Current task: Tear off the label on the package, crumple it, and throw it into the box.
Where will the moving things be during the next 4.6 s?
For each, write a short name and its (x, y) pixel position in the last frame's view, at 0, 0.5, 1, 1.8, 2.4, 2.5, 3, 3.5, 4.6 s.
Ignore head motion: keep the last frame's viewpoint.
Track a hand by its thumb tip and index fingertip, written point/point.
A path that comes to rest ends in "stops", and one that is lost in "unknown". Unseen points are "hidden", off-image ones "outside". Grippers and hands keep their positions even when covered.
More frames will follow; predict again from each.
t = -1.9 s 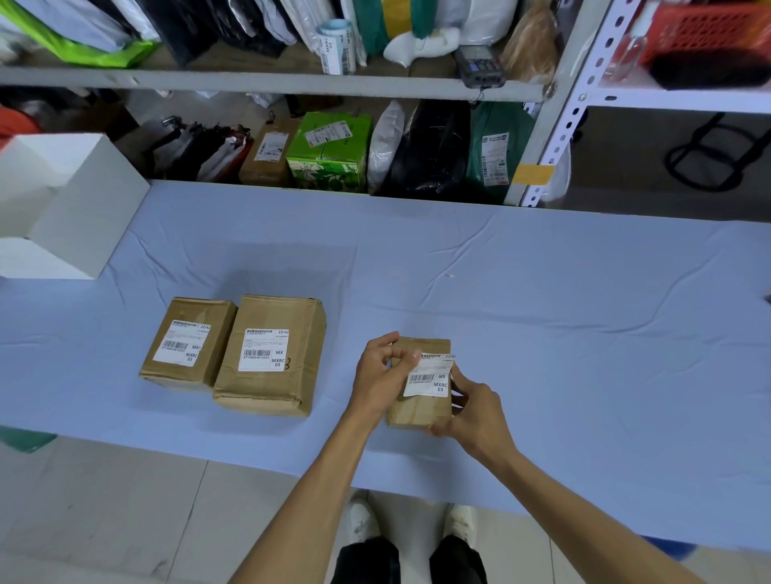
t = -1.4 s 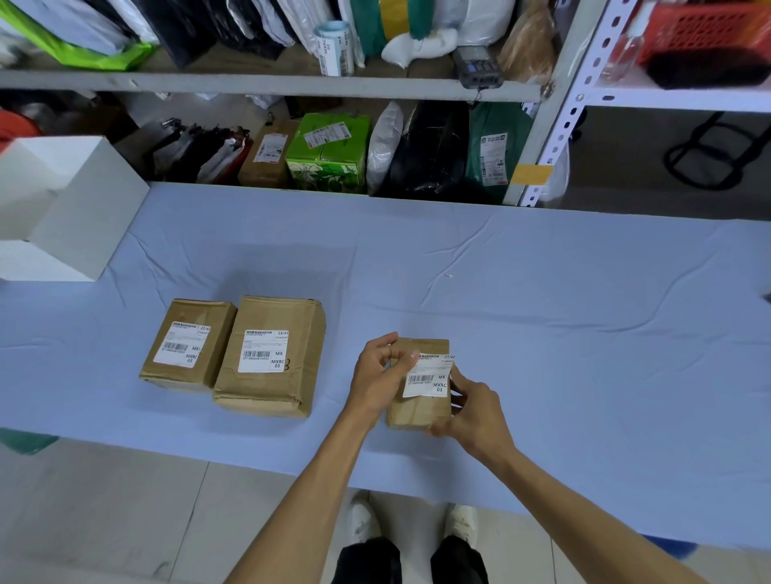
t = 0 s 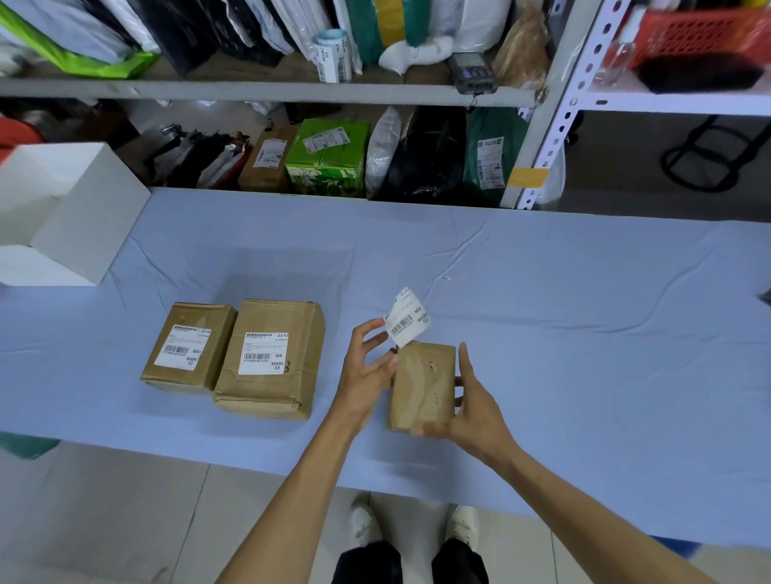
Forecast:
small brown cardboard package: (423, 387) (420, 395) (417, 398) (410, 405) (409, 402) (411, 403) (418, 391) (418, 400) (418, 400)
white barcode shipping label: (407, 318) (401, 317) (403, 322) (400, 336) (397, 338) (398, 337) (398, 309) (411, 324) (422, 326)
left hand: (401, 353)/(386, 321) (410, 379)/(383, 330) (407, 385)/(386, 337) (390, 375)/(380, 342) (389, 371)/(377, 342) (390, 368)/(379, 341) (376, 334)/(377, 313) (395, 340)/(388, 316) (409, 326)/(406, 309)
right hand: (413, 419)/(462, 342) (423, 385)/(440, 351) (408, 393)/(439, 369) (426, 368)/(438, 373) (418, 390)/(426, 366) (429, 381)/(430, 369) (440, 365)/(444, 337) (461, 337)/(461, 320) (446, 338)/(438, 331)

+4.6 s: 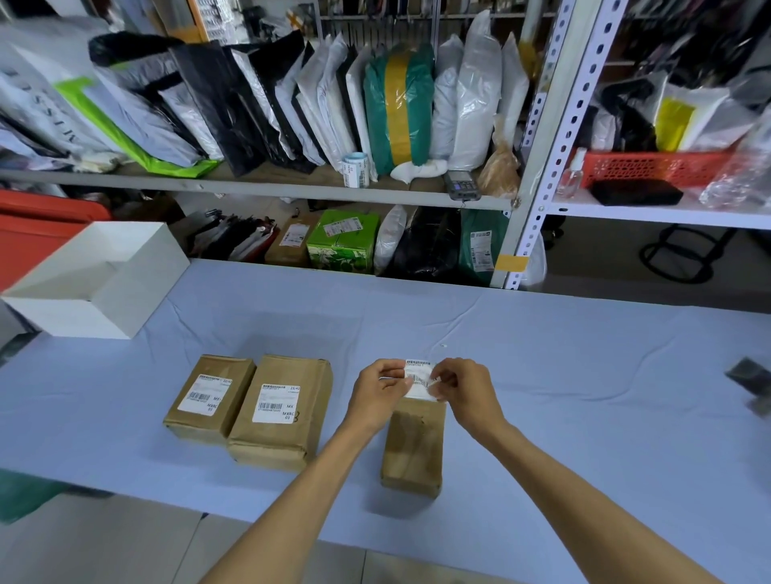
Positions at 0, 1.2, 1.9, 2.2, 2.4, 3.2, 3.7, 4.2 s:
white barcode shipping label: (419, 379) (416, 380) (421, 380) (420, 388) (419, 381) (407, 366) (395, 372) (314, 394)
left hand: (408, 379)/(406, 364) (416, 374)/(420, 363) (422, 379)/(421, 369) (417, 384)/(417, 382) (419, 373)/(415, 374) (403, 362)/(408, 360) (392, 361)/(396, 362) (310, 389)/(312, 391)
right hand: (440, 391)/(433, 384) (424, 381)/(411, 371) (424, 376)/(423, 374) (425, 385)/(423, 390) (424, 376)/(420, 378) (408, 364)/(409, 367) (397, 368)/(398, 361) (315, 397)/(315, 396)

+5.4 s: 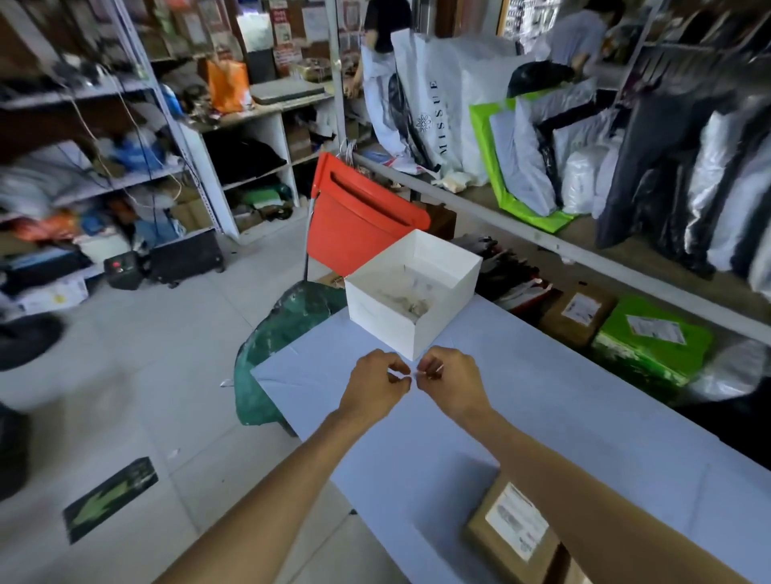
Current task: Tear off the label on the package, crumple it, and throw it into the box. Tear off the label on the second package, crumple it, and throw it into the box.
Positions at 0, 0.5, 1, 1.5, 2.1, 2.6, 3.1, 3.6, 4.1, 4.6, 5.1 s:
large brown cardboard package: (576, 572) (576, 572) (576, 572) (576, 572) (576, 572) (576, 572) (576, 572) outside outside outside outside
left hand: (405, 377)/(406, 372) (383, 288)/(385, 287) (406, 290)/(405, 290) (481, 350)/(480, 353) (662, 581)/(663, 580) outside outside/(621, 582) outside outside outside outside
right hand: (422, 379)/(421, 375) (415, 275)/(410, 256) (432, 291)/(431, 274) (511, 374)/(515, 351) outside outside outside outside outside outside outside

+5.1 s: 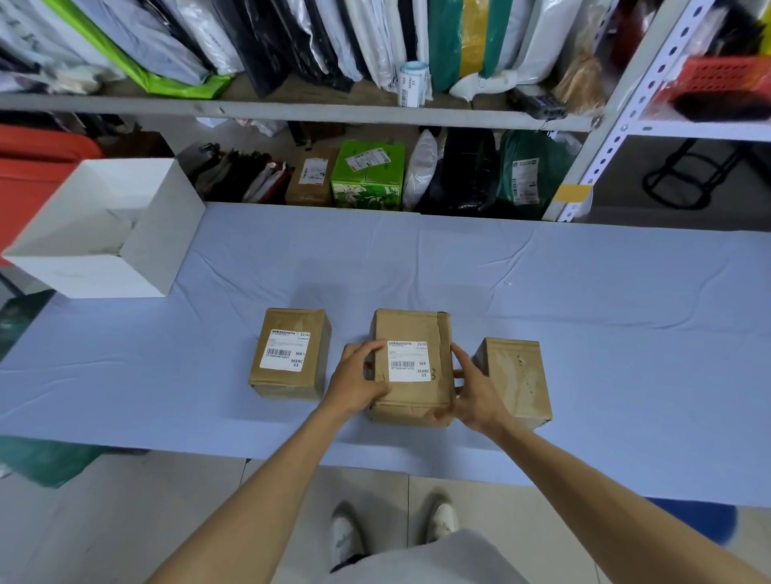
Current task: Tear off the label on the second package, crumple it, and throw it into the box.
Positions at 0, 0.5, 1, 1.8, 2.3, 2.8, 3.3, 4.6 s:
left hand: (390, 387)/(385, 342) (391, 382)/(388, 339) (384, 388)/(388, 341) (384, 375)/(390, 340) (399, 354)/(393, 343) (395, 340)/(393, 345) (403, 391)/(385, 340) (391, 348)/(392, 346)

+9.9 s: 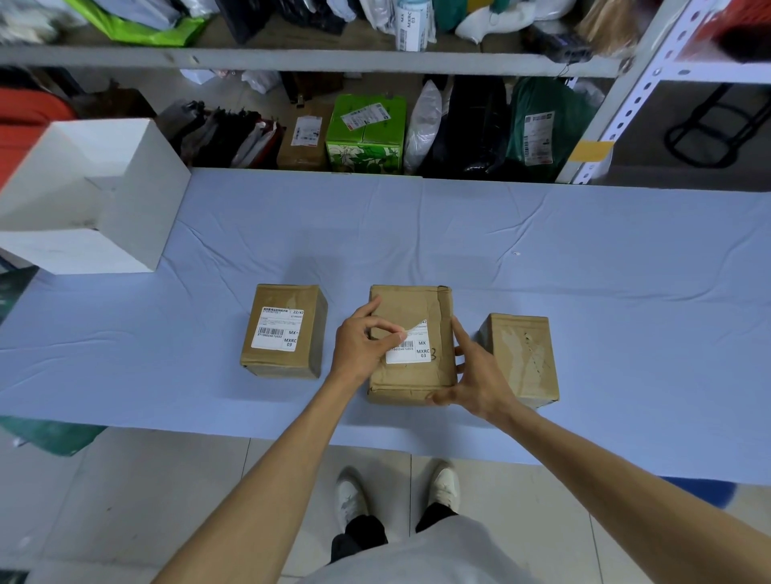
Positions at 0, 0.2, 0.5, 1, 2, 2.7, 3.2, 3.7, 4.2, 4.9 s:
left hand: (406, 335)/(404, 329) (406, 336)/(405, 329) (409, 336)/(407, 329) (410, 339)/(407, 331) (411, 342)/(409, 335) (412, 344)/(410, 336) stops

